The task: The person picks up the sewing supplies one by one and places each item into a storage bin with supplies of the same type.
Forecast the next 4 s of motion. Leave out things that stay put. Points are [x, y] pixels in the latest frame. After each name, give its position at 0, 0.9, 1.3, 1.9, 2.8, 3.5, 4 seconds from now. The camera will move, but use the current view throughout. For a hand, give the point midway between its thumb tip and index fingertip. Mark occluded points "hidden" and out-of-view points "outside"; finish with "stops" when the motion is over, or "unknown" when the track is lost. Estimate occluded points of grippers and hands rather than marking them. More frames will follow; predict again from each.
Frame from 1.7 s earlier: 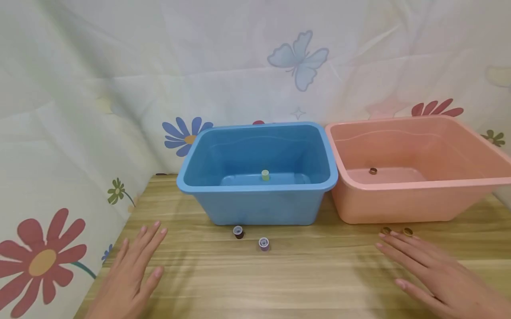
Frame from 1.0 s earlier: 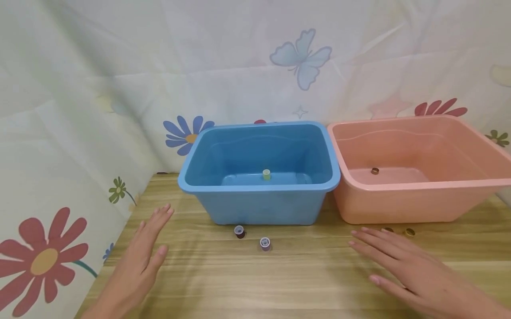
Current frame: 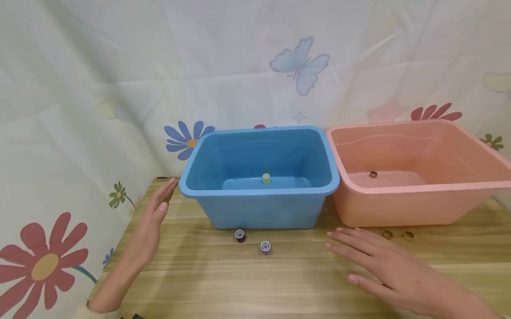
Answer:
left hand: [170, 189] [183, 176] [182, 174] [186, 172] stops
right hand: [330, 257] [321, 254] [312, 247] [299, 242] [280, 242] [267, 243] [260, 245]

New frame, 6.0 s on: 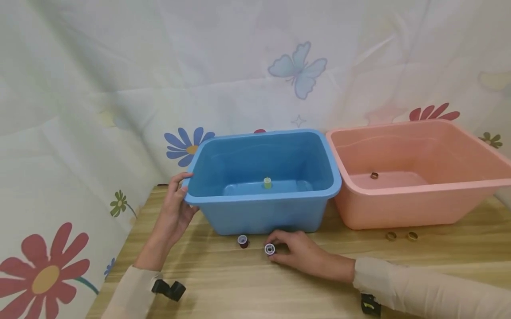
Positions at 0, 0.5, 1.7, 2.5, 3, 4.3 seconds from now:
purple thread spool: [270, 250] [268, 248] [272, 237] [284, 228] [291, 222] [284, 130]
right hand: [262, 250] [261, 249] [266, 237] [273, 229] [279, 223] [273, 138]

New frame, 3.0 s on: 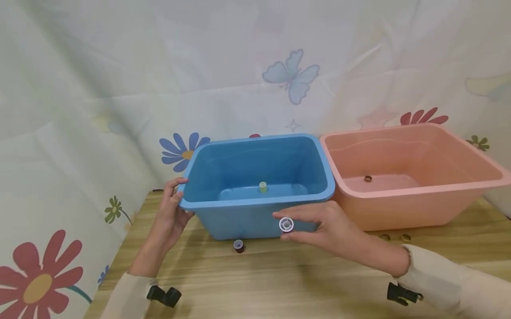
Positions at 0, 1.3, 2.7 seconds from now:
purple thread spool: [287, 225] [279, 135] [255, 95]
right hand: [274, 227] [268, 143] [247, 104]

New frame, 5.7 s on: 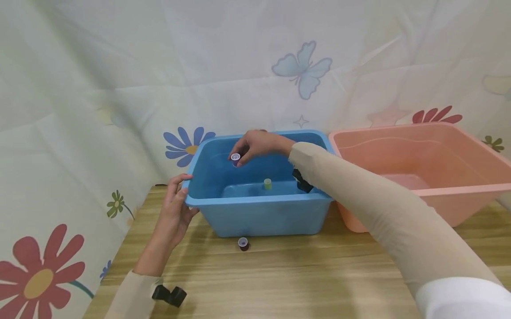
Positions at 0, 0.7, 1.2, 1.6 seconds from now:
purple thread spool: [236, 159] [249, 188] stops
right hand: [231, 163] [232, 157] [226, 145] unknown

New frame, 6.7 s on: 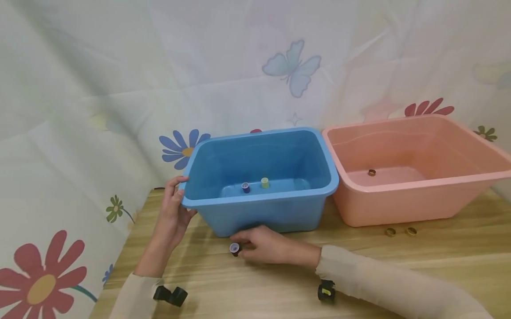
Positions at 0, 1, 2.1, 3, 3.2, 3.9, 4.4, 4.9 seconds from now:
dark maroon thread spool: [235, 249] [233, 257] [237, 247] [245, 240] [245, 240] [250, 232] [251, 240] [268, 249]
right hand: [231, 245] [227, 258] [232, 250] [237, 242] [238, 241] [242, 233] [243, 242] [257, 250]

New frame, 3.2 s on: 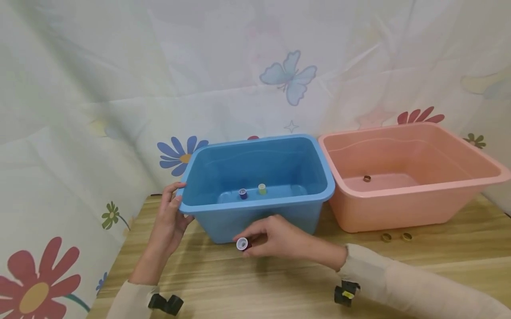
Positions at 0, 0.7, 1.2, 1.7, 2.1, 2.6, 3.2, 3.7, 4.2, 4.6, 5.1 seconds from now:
dark maroon thread spool: [243, 245] [248, 236] [249, 245] [266, 253] [272, 250] [277, 232] [282, 206] [280, 191] [275, 163] [275, 145] [275, 135]
right hand: [236, 246] [240, 238] [241, 247] [255, 254] [260, 252] [267, 234] [272, 209] [271, 195] [267, 171] [267, 153] [267, 144]

